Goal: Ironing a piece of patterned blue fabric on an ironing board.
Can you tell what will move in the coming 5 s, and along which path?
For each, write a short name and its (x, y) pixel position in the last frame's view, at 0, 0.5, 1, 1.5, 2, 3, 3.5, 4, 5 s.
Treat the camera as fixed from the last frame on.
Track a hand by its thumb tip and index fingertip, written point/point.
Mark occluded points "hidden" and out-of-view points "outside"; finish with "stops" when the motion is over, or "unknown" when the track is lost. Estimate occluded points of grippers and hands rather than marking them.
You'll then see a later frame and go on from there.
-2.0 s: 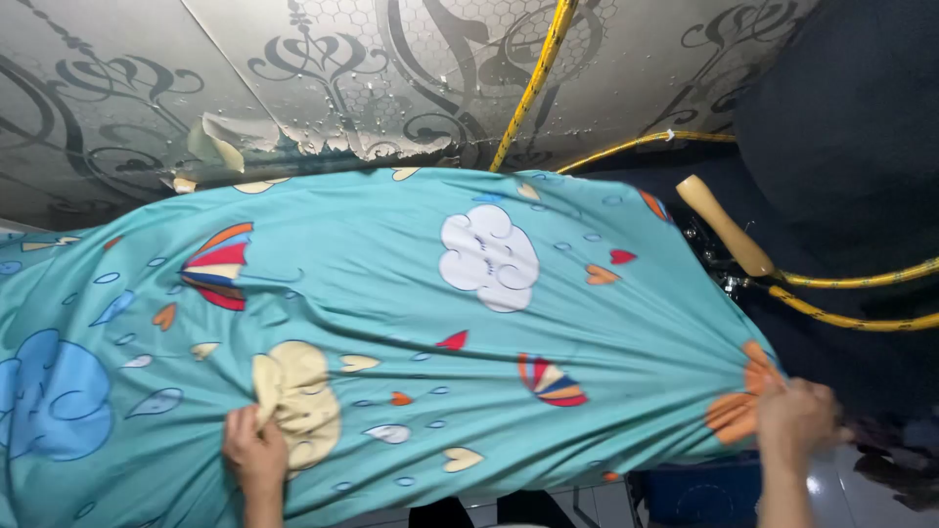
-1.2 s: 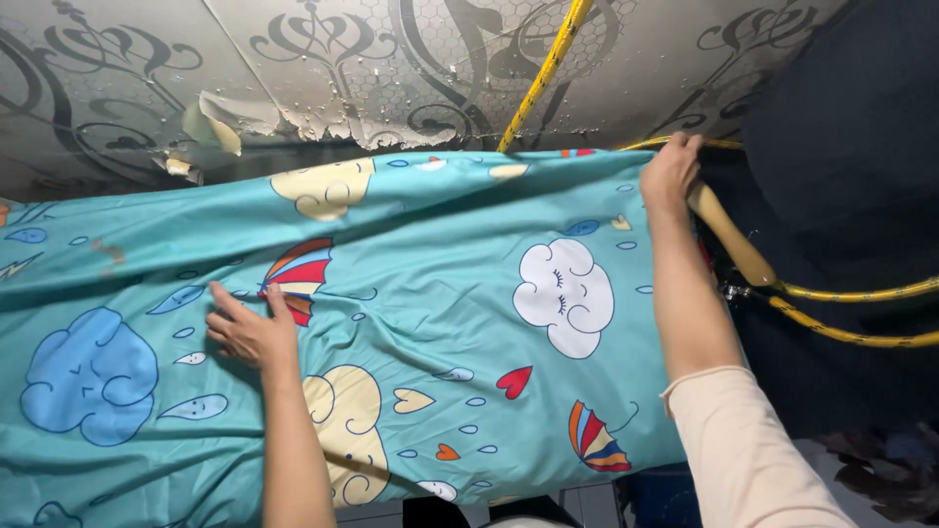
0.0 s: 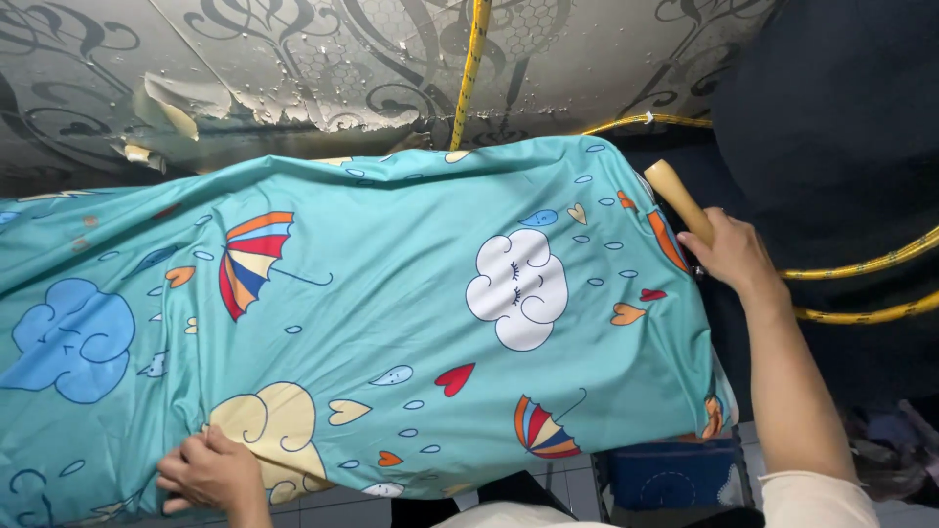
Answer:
turquoise cloud-and-umbrella patterned sheet: (359, 323) (355, 335) (375, 322) (380, 312) (353, 312) (279, 332) (247, 335) (249, 350) (269, 339)
black steam iron with wooden handle: (690, 227) (688, 269) (546, 340) (493, 403) (553, 304) (459, 342) (235, 229) (255, 299) (54, 340)
left hand: (222, 422)/(208, 438) (297, 371)/(272, 342) (311, 258)/(275, 232) (287, 182)/(277, 166) (243, 141)/(232, 135) (16, 198)/(12, 195) outside (43, 438)/outside outside
right hand: (685, 233)/(707, 213) (740, 292)/(748, 260) (574, 354)/(572, 316) (518, 425)/(505, 395) (580, 317)/(573, 283) (487, 352)/(479, 329) (236, 219)/(230, 211) (260, 285)/(254, 277) (24, 337)/(42, 324)

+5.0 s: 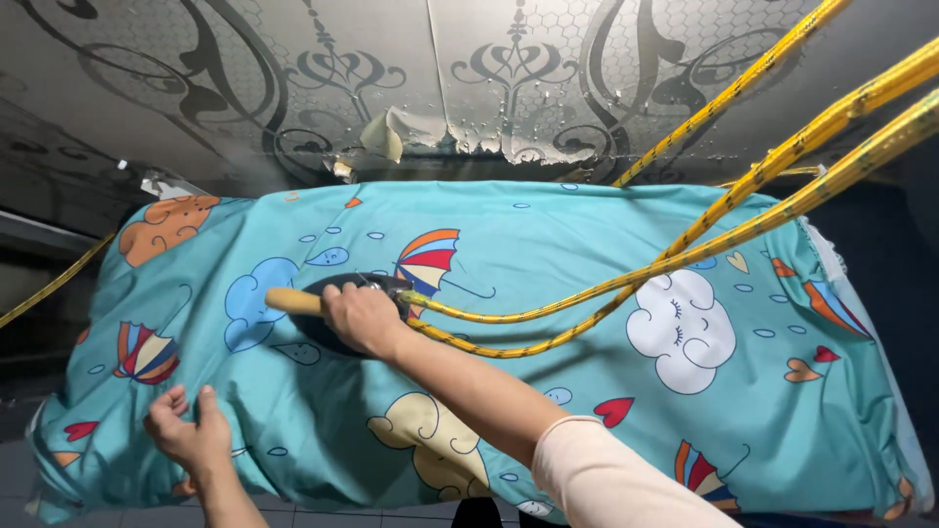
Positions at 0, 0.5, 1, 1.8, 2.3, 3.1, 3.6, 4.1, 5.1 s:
turquoise cloud-and-umbrella patterned sheet: (469, 337) (436, 318) (393, 318) (429, 316) (432, 329) (446, 327) (438, 318) (476, 325) (425, 336)
black steam iron with wooden handle: (346, 314) (593, 275) (482, 244) (303, 308) (641, 361) (292, 304) (585, 380) (584, 388) (699, 362)
left hand: (205, 389)/(181, 396) (211, 229)/(168, 199) (171, 123)/(162, 127) (159, 300)/(126, 298) (198, 299)/(167, 295) (122, 338)/(105, 335) (232, 402)/(221, 415) (242, 379)/(219, 383) (284, 368)/(244, 365)
right hand: (331, 308)/(343, 299) (613, 285)/(623, 264) (514, 261)/(522, 246) (292, 302)/(298, 299) (661, 359)/(678, 345) (285, 301)/(293, 299) (609, 379)/(622, 362) (586, 394)/(603, 378) (689, 339)/(720, 328)

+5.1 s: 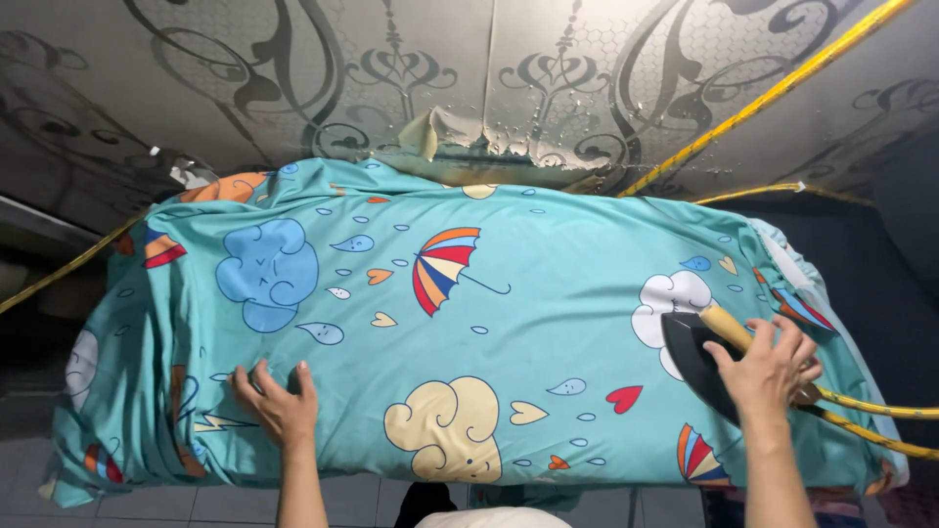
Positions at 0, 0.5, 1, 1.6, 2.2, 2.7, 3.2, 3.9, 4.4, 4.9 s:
turquoise cloud-and-umbrella patterned sheet: (462, 330) (417, 315) (417, 315) (436, 323) (454, 326) (490, 324) (512, 335) (522, 327) (550, 321) (566, 308)
black steam iron with wooden handle: (719, 359) (709, 350) (709, 350) (709, 350) (709, 350) (747, 354) (808, 397) (729, 415) (932, 413) outside
left hand: (302, 361)/(260, 358) (292, 358)/(252, 357) (302, 320)/(268, 308) (314, 223)/(301, 220) (432, 258)/(393, 236) (486, 365)/(444, 338) (582, 373)/(578, 374) (461, 197)/(456, 203) (710, 260)/(691, 252) (818, 259)/(769, 231)
right hand: (705, 340)/(734, 330) outside unknown

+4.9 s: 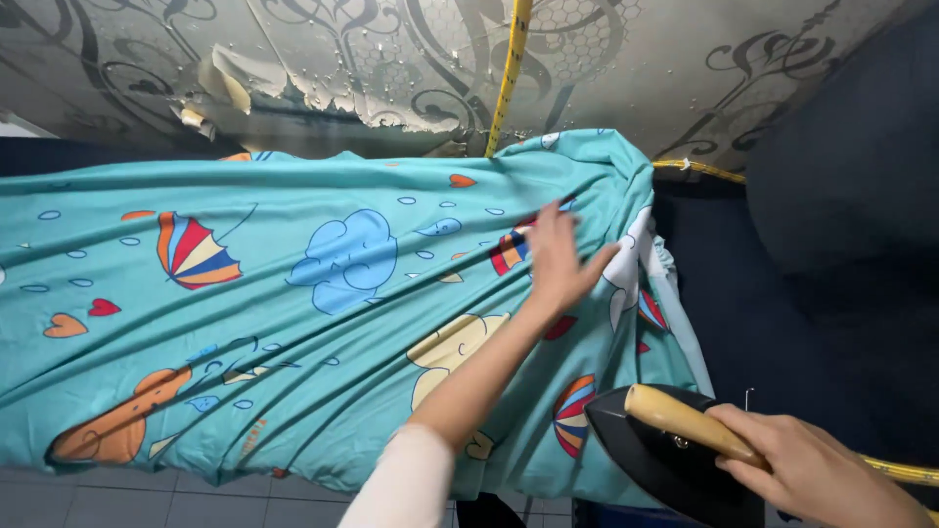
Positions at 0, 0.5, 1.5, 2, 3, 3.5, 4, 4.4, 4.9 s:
turquoise cloud-and-umbrella patterned sheet: (359, 315) (341, 314) (366, 306) (350, 314) (340, 300) (296, 331) (266, 309) (250, 305) (229, 318)
black steam iron with wooden handle: (675, 452) (668, 351) (578, 302) (366, 395) (463, 244) (220, 260) (370, 295) (230, 231) (60, 287)
left hand: (620, 260)/(578, 227) (643, 447)/(623, 425) (556, 456)/(548, 438) outside (271, 183)/(287, 158) (99, 189)/(78, 157) (65, 165)/(56, 142) (7, 130)/(16, 107) outside
right hand: (721, 469)/(707, 432) (720, 364)/(719, 317) (607, 305)/(605, 266) (366, 396)/(360, 378) (475, 253)/(478, 235) (239, 259)/(237, 252) (403, 299)/(401, 295) (259, 234)/(258, 231) (62, 267)/(47, 255)

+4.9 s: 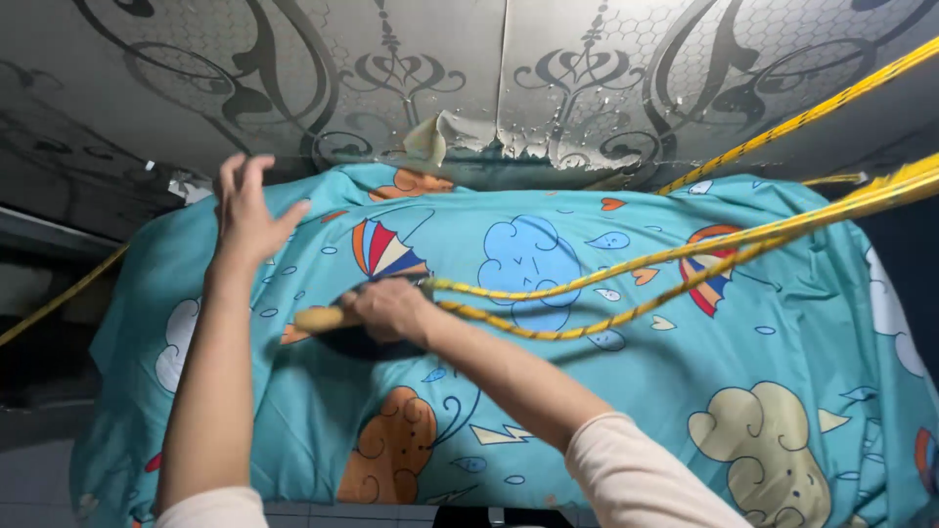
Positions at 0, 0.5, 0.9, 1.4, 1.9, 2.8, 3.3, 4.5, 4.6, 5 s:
turquoise cloud-and-umbrella patterned sheet: (514, 345) (490, 333) (485, 344) (465, 309) (492, 344) (486, 325) (466, 328) (457, 320) (464, 320) (511, 337)
black steam iron with wooden handle: (367, 321) (573, 283) (651, 366) (395, 352) (357, 430) (562, 402) (532, 341) (335, 368) (402, 378) (682, 352)
left hand: (304, 206)/(267, 158) (244, 373)/(179, 358) (219, 314)/(136, 305) (141, 224)/(127, 220) (210, 404)/(154, 416) (313, 308)/(283, 272) (339, 274)/(307, 234) (127, 399)/(116, 396) (132, 401)/(104, 401) (170, 403)/(122, 409)
right hand: (367, 303)/(354, 293) (589, 266)/(579, 245) (675, 364)/(674, 335) (409, 356)/(410, 346) (370, 440)/(349, 401) (560, 412)/(572, 383) (544, 331)/(559, 321) (331, 351)/(337, 344) (409, 362)/(418, 350) (687, 343)/(725, 335)

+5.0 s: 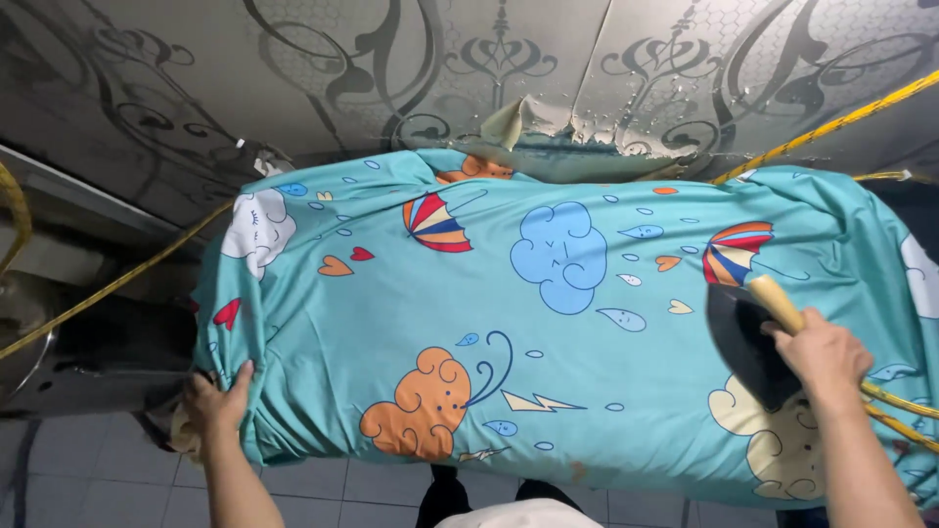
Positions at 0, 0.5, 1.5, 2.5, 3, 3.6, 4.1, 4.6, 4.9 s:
turquoise cloud-and-umbrella patterned sheet: (565, 323) (497, 318) (529, 309) (589, 315) (587, 324) (578, 342) (619, 323) (586, 349) (620, 365)
black steam iron with wooden handle: (763, 340) (766, 337) (766, 337) (785, 350) (789, 363) (785, 283) (904, 247) (917, 256) (934, 259)
left hand: (246, 366)/(199, 368) (114, 337)/(110, 335) (236, 253)/(212, 260) (620, 378)/(612, 352) (652, 387)/(644, 383) (897, 420)/(869, 409) outside outside outside/(916, 374)
right hand: (763, 333)/(803, 327) (475, 187)/(484, 165) (517, 180)/(516, 176) (796, 340)/(823, 325) (816, 356)/(830, 345) (826, 275)/(834, 252) outside outside outside

